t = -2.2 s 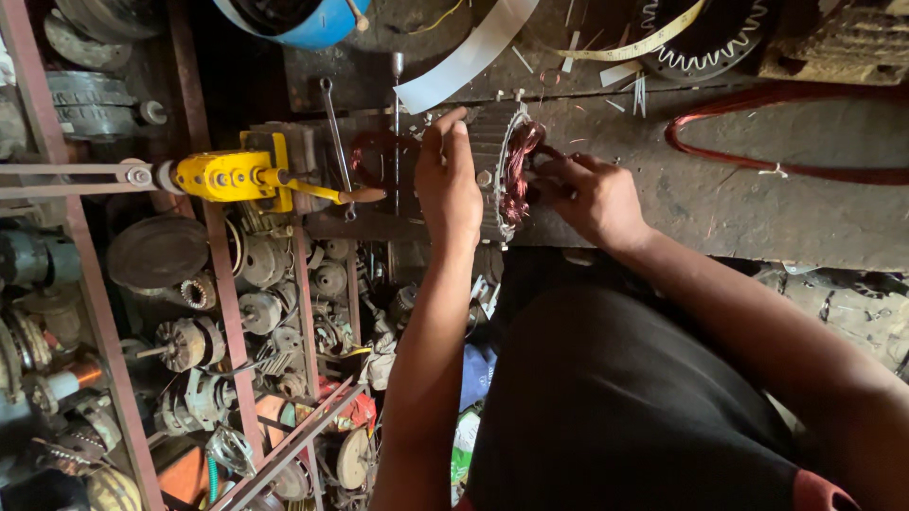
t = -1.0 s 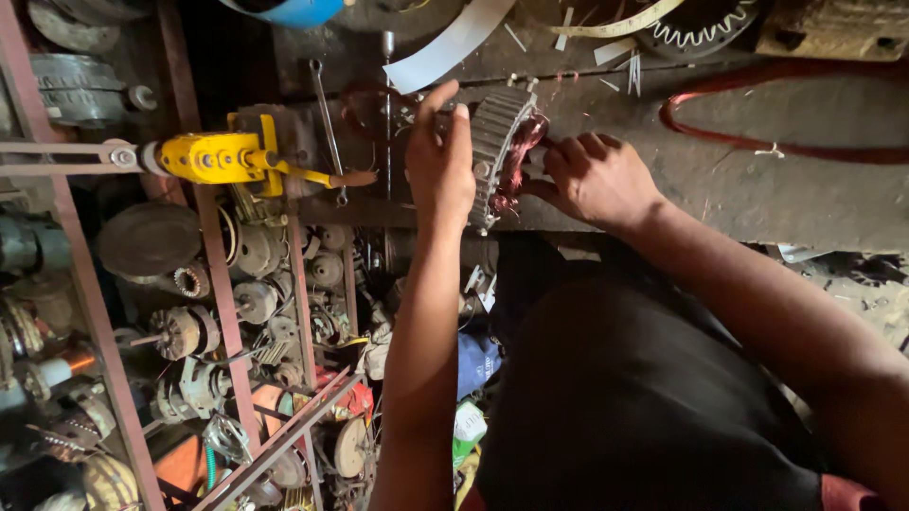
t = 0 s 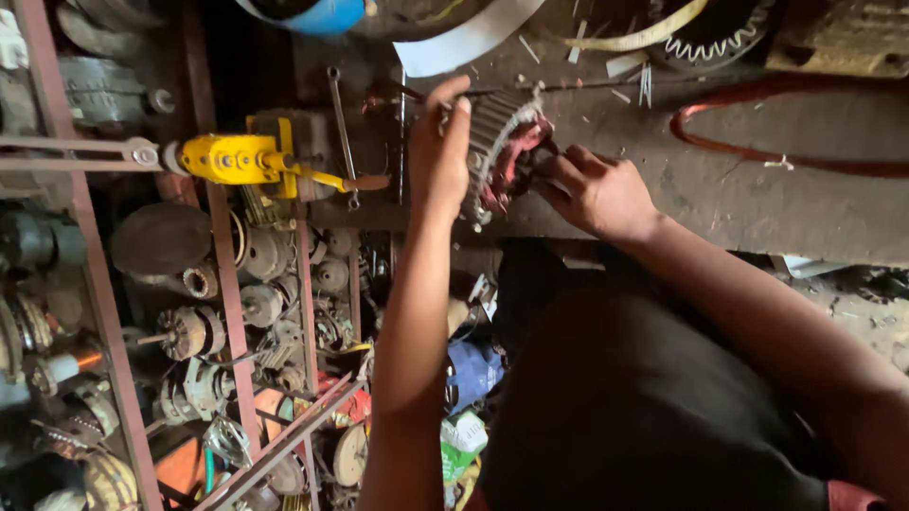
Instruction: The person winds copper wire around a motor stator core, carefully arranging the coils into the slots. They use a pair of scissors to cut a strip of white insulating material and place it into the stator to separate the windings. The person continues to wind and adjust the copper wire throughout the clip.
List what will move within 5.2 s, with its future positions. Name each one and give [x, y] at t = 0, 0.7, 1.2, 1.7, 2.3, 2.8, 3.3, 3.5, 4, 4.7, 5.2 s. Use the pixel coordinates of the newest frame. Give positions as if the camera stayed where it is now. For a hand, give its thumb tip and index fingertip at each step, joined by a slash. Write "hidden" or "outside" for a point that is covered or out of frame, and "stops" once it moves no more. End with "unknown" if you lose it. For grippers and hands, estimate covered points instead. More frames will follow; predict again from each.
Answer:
ribbed motor stator with copper windings: [501, 152] [499, 158] [506, 177] [505, 181] [487, 180] [496, 185] [496, 187] [493, 186] [497, 195] [510, 194] [504, 197]
left hand: [461, 107]/[465, 85] [449, 105]/[454, 84] [462, 173]/[430, 147] [441, 270]/[437, 253] [435, 285]/[427, 272] [438, 148]/[464, 123] [463, 156]/[472, 125] [462, 156]/[472, 126] [457, 156]/[476, 131] [466, 152]/[482, 138] [473, 167]/[479, 139]
right hand: [538, 187]/[541, 172] [538, 190]/[534, 171] [508, 212]/[518, 163] [495, 215]/[524, 186] [472, 218]/[510, 171] [533, 208]/[539, 165] [525, 154]/[538, 150] [533, 160]/[543, 151] [541, 181]/[548, 174] [549, 177]/[554, 176] [535, 192]/[544, 163]

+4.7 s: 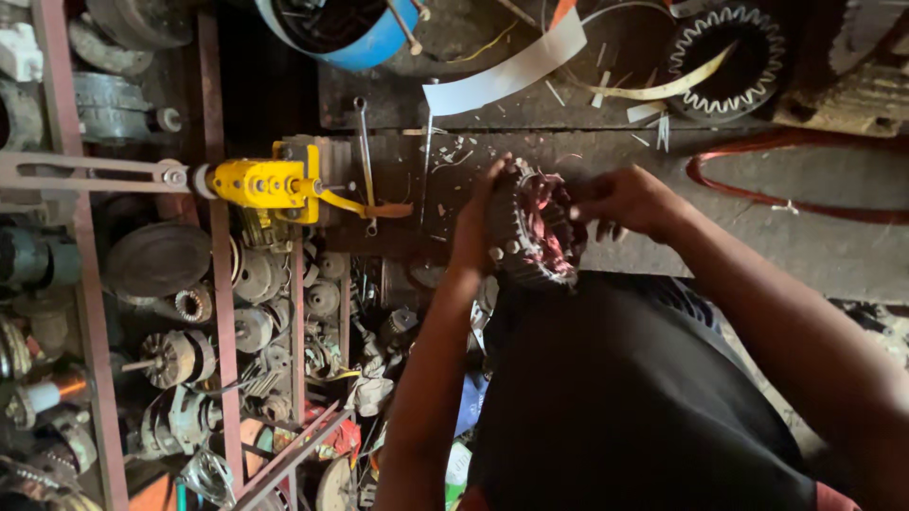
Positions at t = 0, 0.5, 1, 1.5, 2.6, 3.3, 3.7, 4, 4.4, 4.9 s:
ribbed motor stator with copper windings: [534, 226] [531, 229] [539, 237] [531, 236] [549, 197] [565, 187] [566, 198] [548, 197] [531, 210] [541, 206]
left hand: [492, 184]/[506, 170] [496, 198]/[502, 171] [501, 204]/[497, 174] [519, 225]/[483, 172] [529, 252]/[541, 225] [431, 280]/[437, 259] [503, 254]/[515, 246] [473, 219]/[488, 222] [493, 202]/[495, 191] [506, 205]/[506, 187]
right hand: [576, 211]/[577, 210] [568, 226]/[577, 199] [533, 299]/[544, 241] [527, 292]/[539, 233] [555, 175]/[543, 172] [599, 156]/[586, 161] [603, 175]/[591, 165] [577, 183]/[569, 165] [550, 170]/[537, 167] [619, 202]/[573, 199]

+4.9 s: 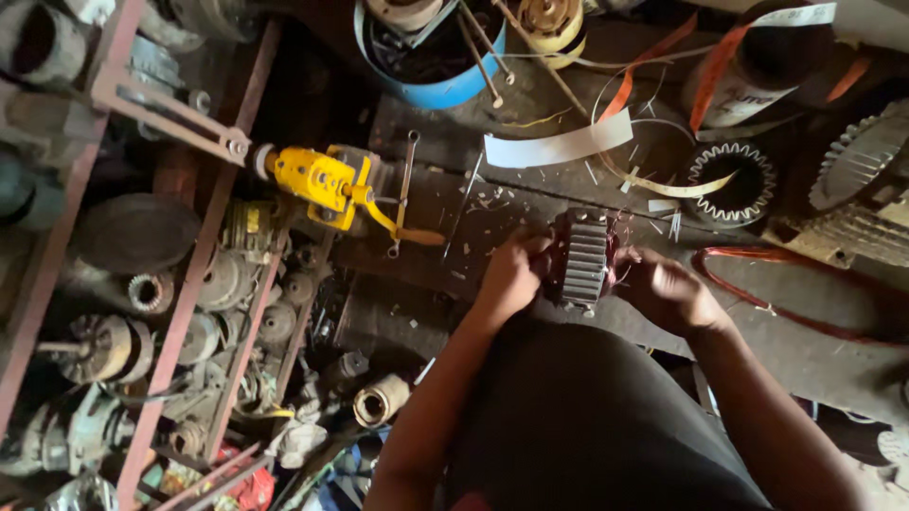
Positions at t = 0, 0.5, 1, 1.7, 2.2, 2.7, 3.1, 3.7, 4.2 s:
ribbed motor stator with copper windings: [582, 260] [579, 267] [571, 270] [564, 265] [552, 255] [549, 254] [554, 260] stops
left hand: [545, 255]/[550, 239] [544, 243]/[553, 236] [531, 262]/[537, 247] [547, 258]/[546, 250] [519, 218]/[539, 224] [517, 229]/[526, 226] [526, 230]/[542, 234] [536, 256]/[545, 247] [542, 243]/[540, 219]
right hand: [660, 267]/[614, 260] [581, 286]/[579, 245] [600, 267]/[604, 260] [600, 270]/[602, 257] [590, 262]/[591, 249] [588, 265]/[592, 248] [587, 270]/[587, 249] [589, 253]/[593, 247] [579, 247]/[591, 245]

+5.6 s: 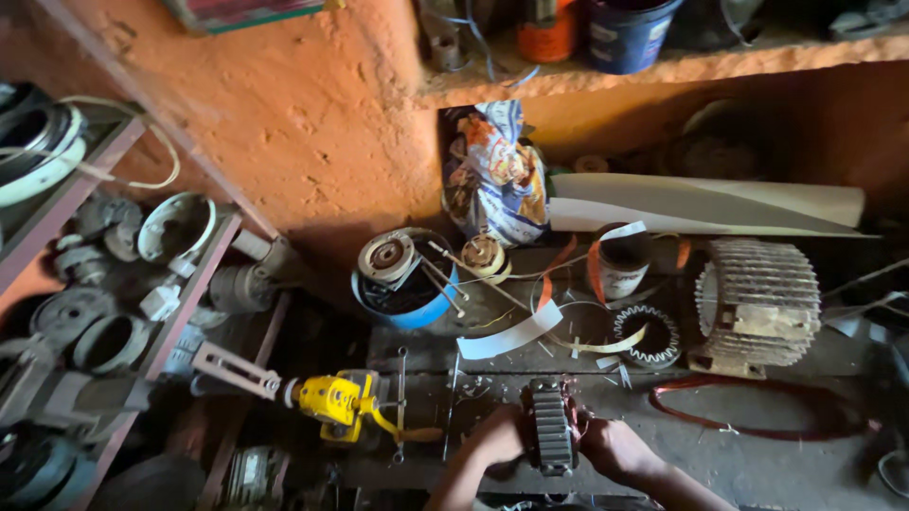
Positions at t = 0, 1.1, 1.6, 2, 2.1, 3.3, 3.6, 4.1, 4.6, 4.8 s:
ribbed motor stator with copper windings: [551, 426] [554, 430] [556, 431] [555, 431] [555, 427] [557, 439] [554, 442] [557, 429] [539, 471] [532, 488]
left hand: [536, 425]/[536, 424] [519, 459]/[533, 426] [530, 447]/[532, 440] [534, 447]/[543, 436] [535, 444]/[544, 432] [530, 452]/[540, 441] [534, 452]/[544, 444] [544, 449]/[541, 449] [506, 464]/[526, 470] [505, 476]/[523, 473]
right hand: [570, 436]/[570, 437] [579, 453]/[571, 447] [576, 450]/[571, 435] [582, 454]/[581, 427] [585, 458]/[588, 431] [584, 464]/[587, 465] [577, 464]/[580, 463] [553, 469]/[555, 439] outside/[560, 491] [616, 503]/[596, 477]

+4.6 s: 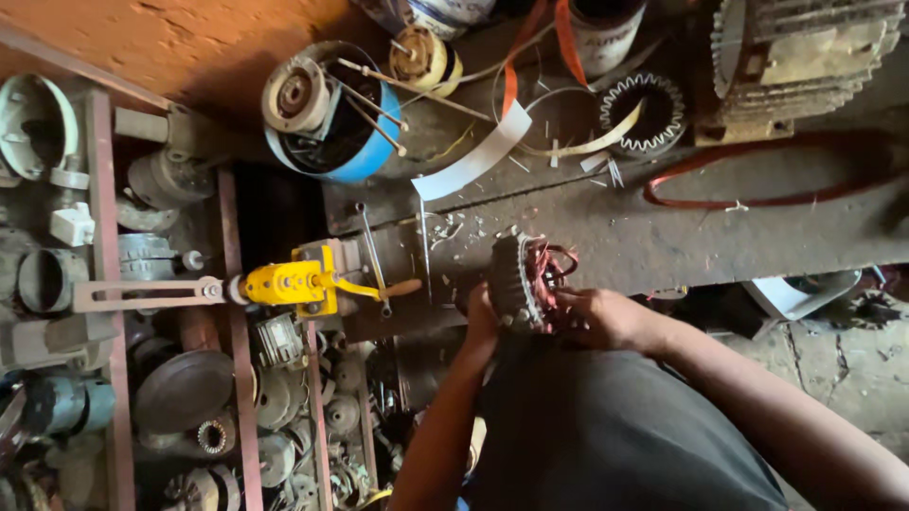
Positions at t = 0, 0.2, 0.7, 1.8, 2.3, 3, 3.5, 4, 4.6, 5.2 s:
ribbed motor stator with copper windings: [525, 285] [524, 296] [521, 289] [536, 278] [545, 280] [548, 280] [553, 278] [550, 276] [545, 274] [542, 282]
left hand: [495, 282]/[516, 281] [495, 293]/[514, 284] [507, 283]/[519, 269] [511, 284]/[510, 268] [516, 291]/[512, 278] [516, 294]/[510, 285] [482, 310]/[491, 275] [482, 293]/[435, 267] [517, 290]/[490, 265] [511, 270]/[503, 256]
right hand: [566, 343]/[544, 306] [603, 306]/[582, 286] [569, 278]/[561, 260] [564, 271]/[555, 252] [570, 280]/[563, 258] [576, 272]/[566, 256] [587, 290]/[585, 281] [577, 290]/[576, 285] [553, 291]/[536, 273] [570, 269]/[566, 243]

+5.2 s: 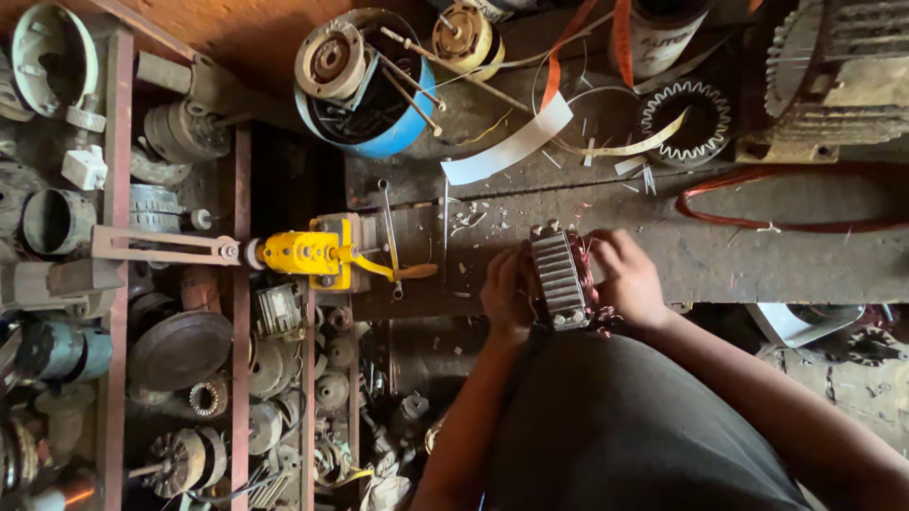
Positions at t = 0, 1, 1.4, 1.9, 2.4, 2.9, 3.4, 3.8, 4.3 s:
ribbed motor stator with copper windings: [560, 277] [540, 264] [536, 260] [528, 254] [518, 255] [518, 255] [522, 251] stops
left hand: [529, 262]/[522, 247] [521, 249]/[525, 250] [516, 246]/[521, 244] [493, 256]/[506, 250] [473, 261]/[484, 248] [478, 249]/[499, 246] [486, 240]/[502, 243] [500, 246]/[511, 242] [508, 226]/[523, 219]
right hand: [589, 267]/[589, 240] [571, 256]/[579, 243] [569, 252]/[577, 243] [580, 256]/[571, 223] [571, 239]/[573, 230] [569, 250]/[570, 241] [576, 244]/[565, 233] [570, 244]/[562, 227] [565, 252]/[554, 231]

